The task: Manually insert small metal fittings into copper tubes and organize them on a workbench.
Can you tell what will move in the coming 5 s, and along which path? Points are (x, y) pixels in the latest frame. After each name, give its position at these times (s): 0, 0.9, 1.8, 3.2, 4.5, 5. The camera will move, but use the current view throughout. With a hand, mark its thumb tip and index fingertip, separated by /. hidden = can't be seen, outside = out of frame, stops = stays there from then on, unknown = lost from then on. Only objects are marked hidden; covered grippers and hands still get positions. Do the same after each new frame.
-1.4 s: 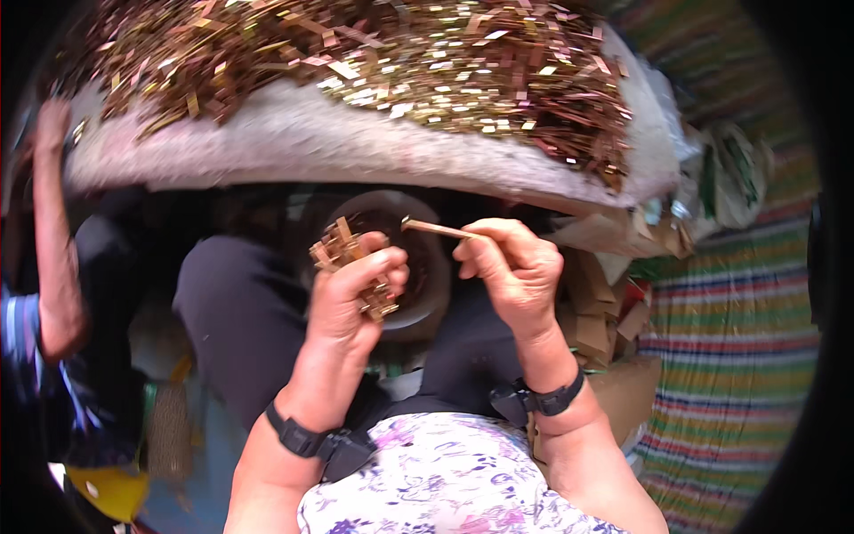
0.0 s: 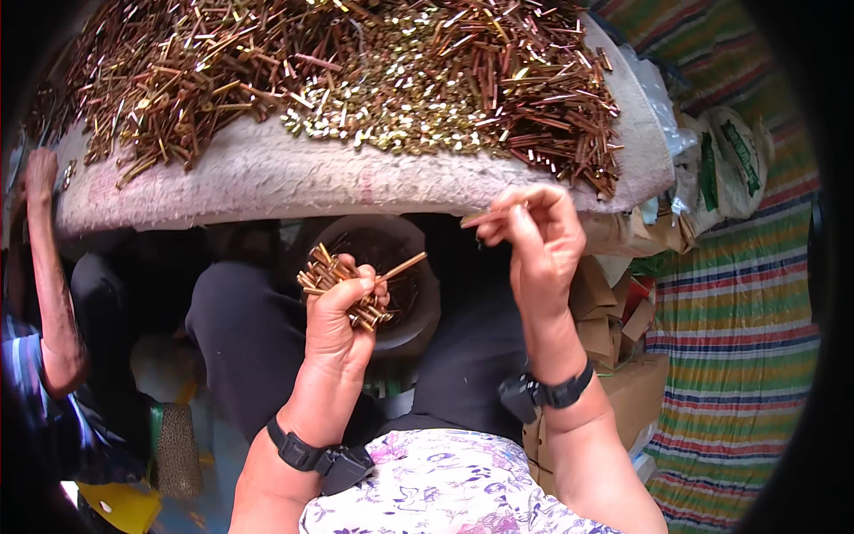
bunch of brass-colored screws: (339, 283) (291, 299) (281, 295) (304, 296) (329, 296) (369, 296)
long brass-colored screw: (402, 267) (337, 288) (324, 281) (358, 293) hidden hidden
copper-colored tube: (483, 218) (348, 278) (345, 262) (379, 282) hidden hidden
long brass-colored screw: hidden hidden hidden hidden (379, 312) (433, 282)
left hand: (367, 283)/(350, 260) (320, 303)/(304, 271) (309, 294)/(291, 267) (340, 300)/(324, 275) (359, 302)/(354, 281) (399, 294)/(394, 281)
right hand: (514, 207)/(521, 199) (360, 257)/(367, 255) (385, 224)/(372, 213) (407, 236)/(413, 274) (381, 273)/(388, 276) (462, 265)/(464, 268)

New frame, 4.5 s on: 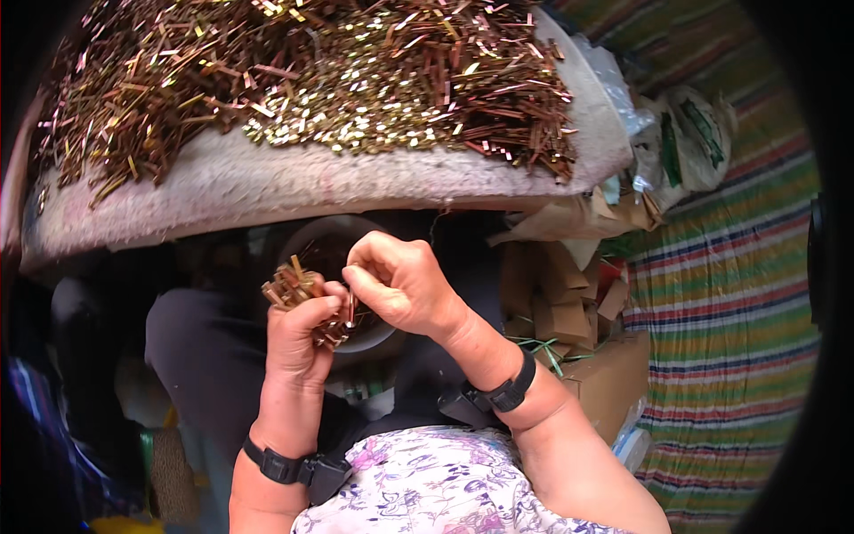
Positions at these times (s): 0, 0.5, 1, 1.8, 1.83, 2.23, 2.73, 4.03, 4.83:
bunch of brass-colored screws: (302, 296) (340, 292) (341, 288) (333, 289) (332, 291) (325, 300) (265, 305) (286, 303) (291, 304)
long brass-colored screw: (351, 307) (401, 274) (394, 273) (390, 265) (390, 266) (368, 295) (306, 288) (333, 292) (335, 295)
copper-colored tube: hidden hidden hidden (442, 243) (439, 245) (386, 283) (327, 271) (356, 277) (355, 283)
left hand: (332, 299)/(325, 280) (369, 288)/(364, 277) (366, 286)/(358, 278) (359, 283)/(352, 272) (358, 284)/(351, 272) (357, 297)/(355, 285) (293, 298)/(290, 292) (323, 297)/(314, 291) (325, 299)/(319, 288)
right hand: (350, 269)/(357, 272) (428, 254)/(430, 257) (529, 141)/(526, 155) (470, 240)/(462, 231) (467, 241)/(459, 232) (396, 282)/(393, 272) (351, 141)/(361, 138) (379, 252)/(387, 252) (374, 260)/(399, 284)

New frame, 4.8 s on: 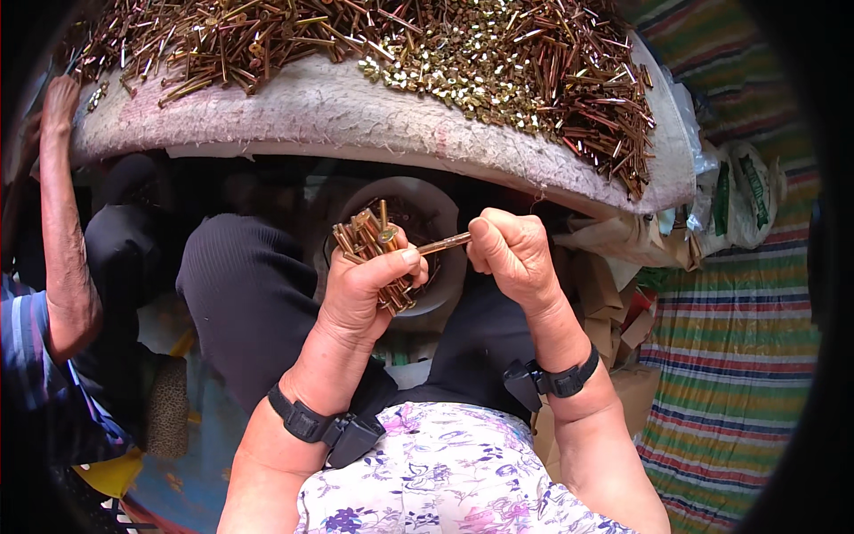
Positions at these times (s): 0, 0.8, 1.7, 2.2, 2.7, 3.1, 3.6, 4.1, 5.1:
bunch of brass-colored screws: (372, 250) (412, 262) (437, 257) (427, 256) (420, 252) (402, 257) (364, 247) (366, 247) (371, 252)
long brass-colored screw: hidden (420, 236) (489, 255) (481, 252) (483, 251) (443, 266) (412, 240) (411, 238) (422, 251)
copper-colored tube: hidden hidden hidden (624, 186) (527, 242) (459, 259) (438, 225) (435, 223) (445, 242)
small metal cone nut: hidden hidden hidden hidden hidden hidden hidden (471, 201) (469, 232)
left hand: (412, 252)/(404, 241) (447, 282)/(445, 257) (463, 262)/(455, 259) (454, 257)/(447, 253) (454, 255)/(445, 249) (435, 259)/(429, 254) (397, 242)/(392, 238) (398, 238)/(394, 234) (413, 249)/(402, 242)
right hand: (470, 225)/(483, 255) (437, 223)/(436, 230) (617, 203)/(619, 201) (623, 204)/(625, 196) (549, 243)/(547, 233) (471, 249)/(476, 246) (486, 120)/(493, 122) (478, 202)/(467, 192) (461, 215)/(478, 231)

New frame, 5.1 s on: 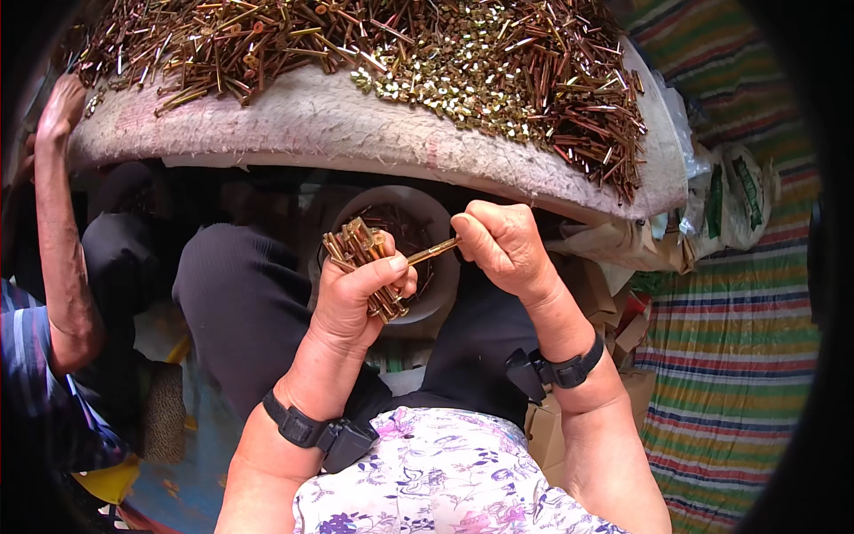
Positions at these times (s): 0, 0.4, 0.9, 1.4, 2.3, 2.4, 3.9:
bunch of brass-colored screws: (362, 260) (363, 259) (364, 260) (376, 257) (406, 257) (412, 260) (377, 256)
long brass-colored screw: hidden hidden hidden hidden (452, 265) (454, 268) (448, 245)
left hand: (403, 257)/(392, 250) (405, 257)/(395, 251) (404, 257)/(395, 253) (409, 260)/(408, 228) (439, 259)/(434, 255) (443, 263)/(439, 258) (413, 256)/(411, 254)
right hand: (451, 223)/(468, 238) (466, 217)/(468, 247) (458, 227)/(464, 256) (421, 242)/(423, 239) (467, 267)/(467, 262) (468, 272)/(467, 266) (504, 233)/(502, 226)

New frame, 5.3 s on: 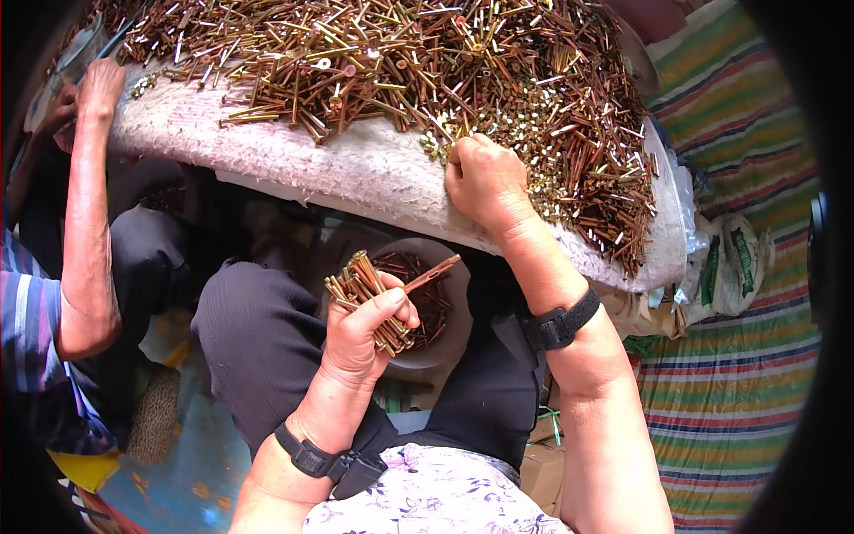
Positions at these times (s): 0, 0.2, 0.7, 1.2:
bunch of brass-colored screws: (366, 296) (370, 295) (416, 302) (423, 307)
long brass-colored screw: (410, 287) (412, 286) (456, 302) (464, 310)
copper-colored tube: (436, 271) (437, 269) (478, 293) (486, 304)
left hand: (399, 294)/(400, 286) (400, 291)/(400, 283) (446, 304)/(445, 301) (454, 312)/(453, 306)
right hand: (459, 161)/(466, 162) (484, 193)/(484, 197) (515, 282)/(528, 252) (509, 291)/(516, 267)

